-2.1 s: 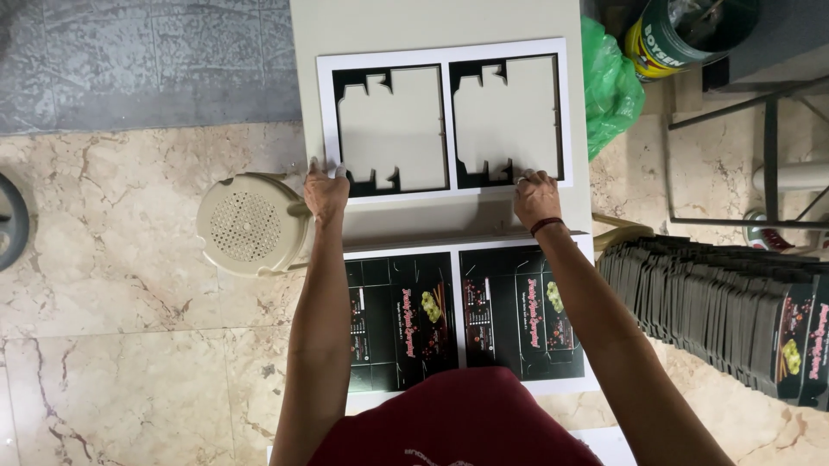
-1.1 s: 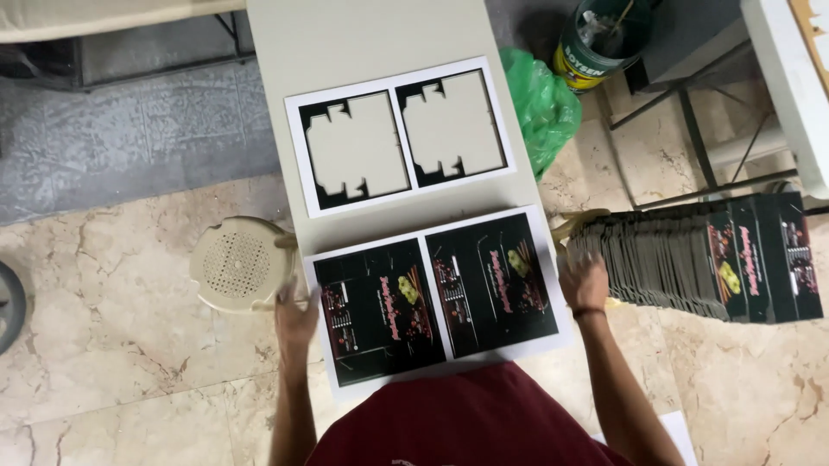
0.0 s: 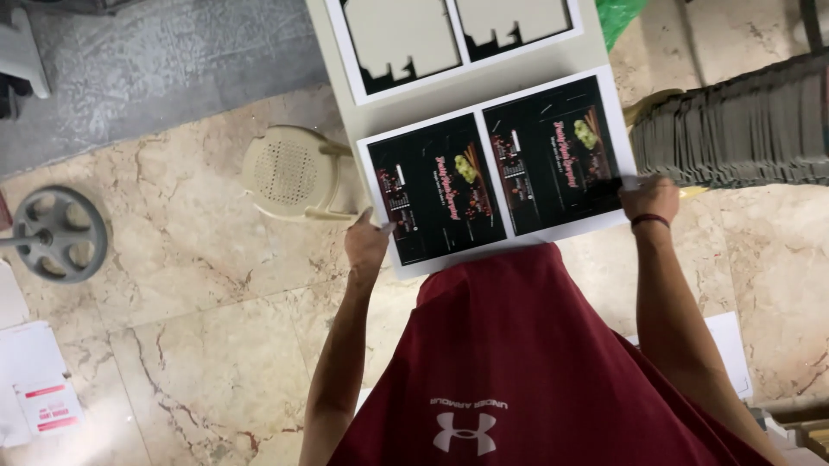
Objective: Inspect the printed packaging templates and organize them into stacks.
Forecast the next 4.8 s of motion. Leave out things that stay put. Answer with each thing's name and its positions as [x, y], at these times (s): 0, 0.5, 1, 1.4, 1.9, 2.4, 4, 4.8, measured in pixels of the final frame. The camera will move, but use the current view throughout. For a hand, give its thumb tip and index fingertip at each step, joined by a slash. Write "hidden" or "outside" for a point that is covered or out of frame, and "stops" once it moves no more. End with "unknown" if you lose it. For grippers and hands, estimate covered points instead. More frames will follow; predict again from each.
left hand: [396, 224]/[373, 210] [378, 158]/[372, 125] [374, 157]/[373, 132] [382, 148]/[374, 143] [380, 166]/[363, 166] [379, 159]/[372, 145] [382, 213]/[386, 209] [424, 243]/[402, 228]

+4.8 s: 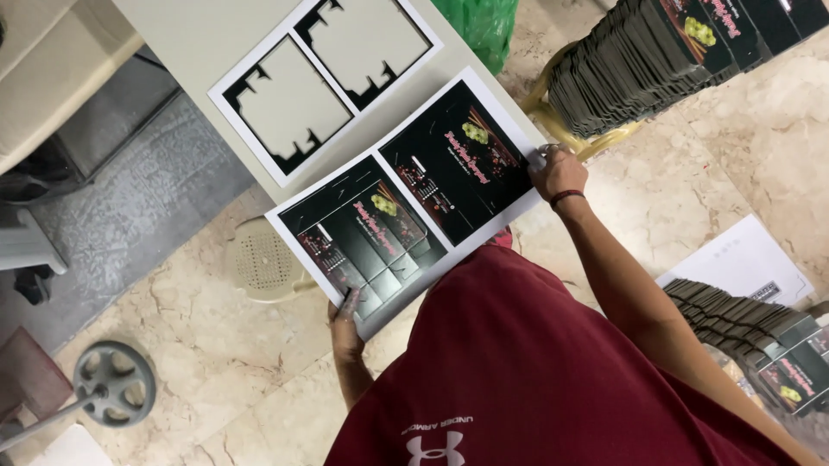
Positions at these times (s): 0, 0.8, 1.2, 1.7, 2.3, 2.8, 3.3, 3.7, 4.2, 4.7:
white-bordered printed die-cut sheet: [412, 201] [411, 193] [409, 196] [414, 198] [421, 229] [422, 227] [419, 221] [417, 217] stops
left hand: [361, 286]/[343, 278] [338, 290]/[339, 287] [341, 301]/[331, 297] [354, 314]/[342, 309] [367, 332]/[338, 319] [308, 249]/[305, 233] [366, 223]/[326, 206] [518, 198]/[472, 156] [498, 206]/[491, 155] [498, 199]/[490, 165]
right hand: [529, 171]/[541, 157] [529, 213]/[504, 241] [511, 192]/[504, 194] [519, 194]/[522, 193] [552, 207]/[554, 205] [535, 212]/[539, 212] [534, 204]/[539, 208] [534, 209]/[544, 223] [498, 161]/[524, 157] [481, 167]/[497, 163]

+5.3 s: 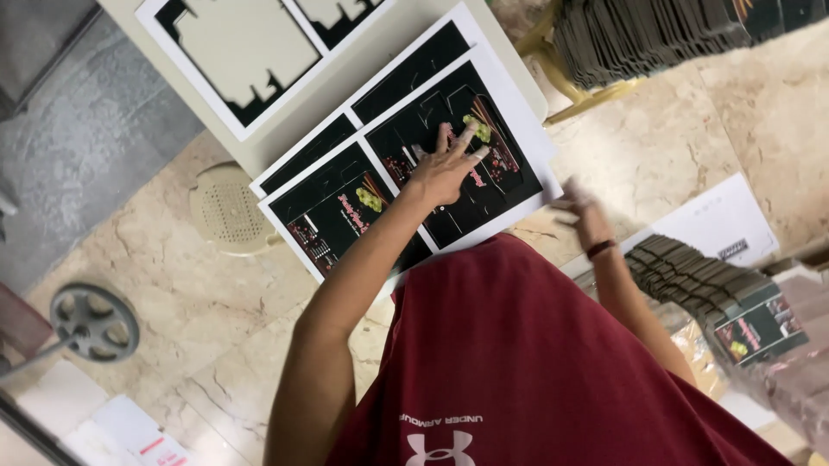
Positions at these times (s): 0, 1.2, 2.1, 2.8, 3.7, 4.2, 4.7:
left hand: [449, 190]/[482, 149] [469, 209]/[498, 149] [491, 179]/[501, 126] [492, 192]/[498, 124] [313, 195]/[301, 176] [389, 285]/[370, 223] [404, 259]/[383, 203]
right hand: [563, 178]/[555, 186] [484, 208]/[485, 207] [495, 181]/[486, 188] [491, 201]/[492, 204] [398, 270]/[403, 266] [366, 304]/[370, 294] [405, 271]/[403, 277]

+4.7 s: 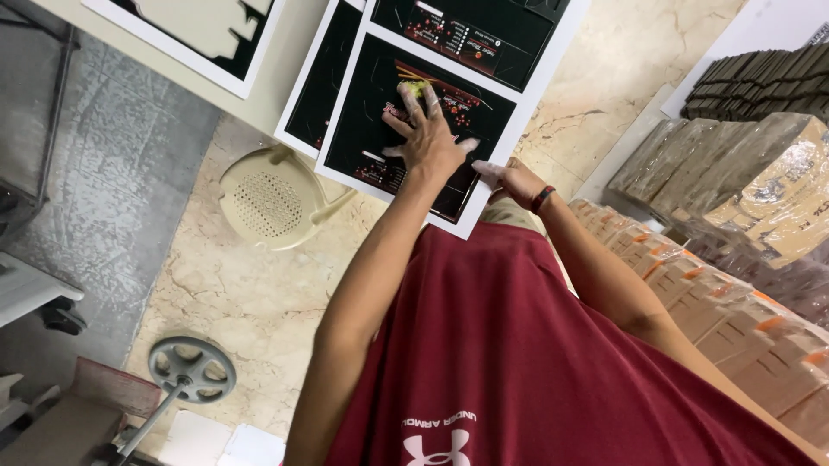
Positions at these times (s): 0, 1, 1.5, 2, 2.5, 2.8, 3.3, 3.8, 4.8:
white-bordered printed die-cut sheet: [443, 62] [439, 64] [447, 46] [463, 62] [515, 64] [504, 78] [444, 99] [438, 64] [416, 57]
left hand: [469, 145]/[424, 87] [443, 147]/[481, 110] [462, 148]/[478, 111] [427, 11]/outside [450, 37]/[436, 30] [434, 134]/[433, 133] [470, 161]/[503, 169] [561, 113]/[560, 94] [528, 58]/outside
right hand: [472, 163]/[472, 173] [463, 146]/[480, 149] [478, 131]/[486, 133] [513, 76]/[515, 82] [595, 48]/[593, 50] outside outside outside/[589, 1] [526, 51]/[529, 81]

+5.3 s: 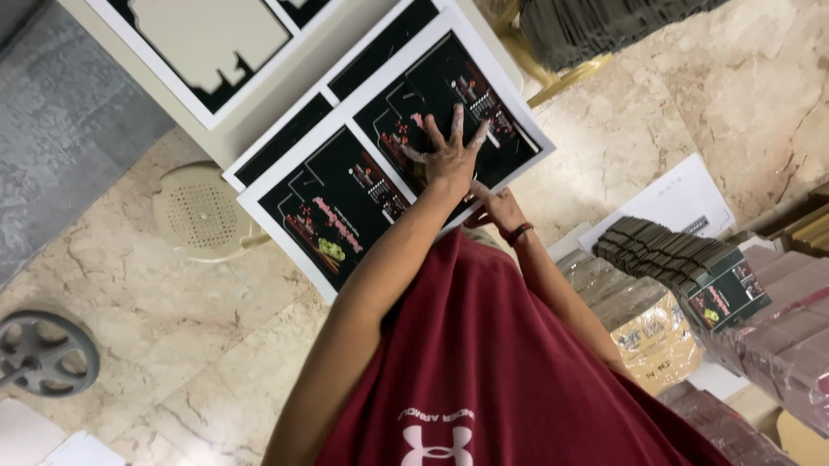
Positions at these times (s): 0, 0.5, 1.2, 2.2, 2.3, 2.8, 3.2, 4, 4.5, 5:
black printed box template: hidden hidden hidden [441, 103] [435, 108] [557, 100] outside outside stops
left hand: [460, 177]/[484, 122] [448, 181]/[492, 161] [446, 177]/[470, 140] [513, 193]/[501, 167] [512, 197]/[500, 170] [509, 192]/[501, 167] [529, 178]/[513, 151] [344, 295]/[325, 297] [326, 272]/[284, 265] [402, 226]/[350, 194]
right hand: [466, 177]/[462, 192] [461, 178]/[461, 190] [457, 180]/[458, 180] [526, 146]/[503, 159] [512, 142]/[497, 152] [610, 112]/[601, 127] outside [646, 78]/[629, 81] [419, 214]/[415, 213] [429, 212]/[426, 211]

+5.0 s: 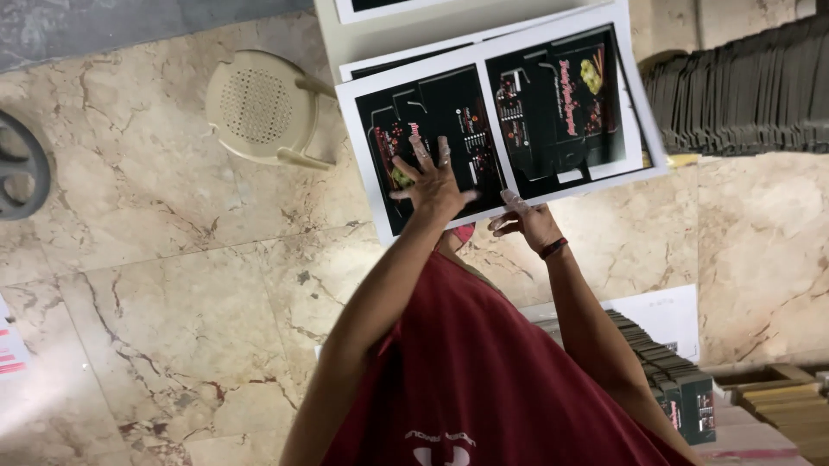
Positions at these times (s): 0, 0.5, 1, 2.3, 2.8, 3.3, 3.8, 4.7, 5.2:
white-bordered printed die-cut sheet: [492, 127] [501, 132] [501, 137] [495, 139] [510, 140] [517, 106] outside outside outside
black printed box template: hidden hidden hidden [429, 164] [436, 157] [444, 139] stops
left hand: [472, 198]/[442, 142] [441, 217]/[472, 159] [444, 219]/[473, 163] [398, 201]/[354, 199] [393, 190]/[363, 184] [387, 157]/[353, 150] outside outside [413, 133]/[357, 109]
right hand: [505, 197]/[498, 197] [447, 214]/[440, 221] [435, 218]/[430, 244] [609, 139]/[630, 127] [625, 125]/[647, 124] [656, 85]/[678, 77] outside outside [532, 109]/[534, 91]

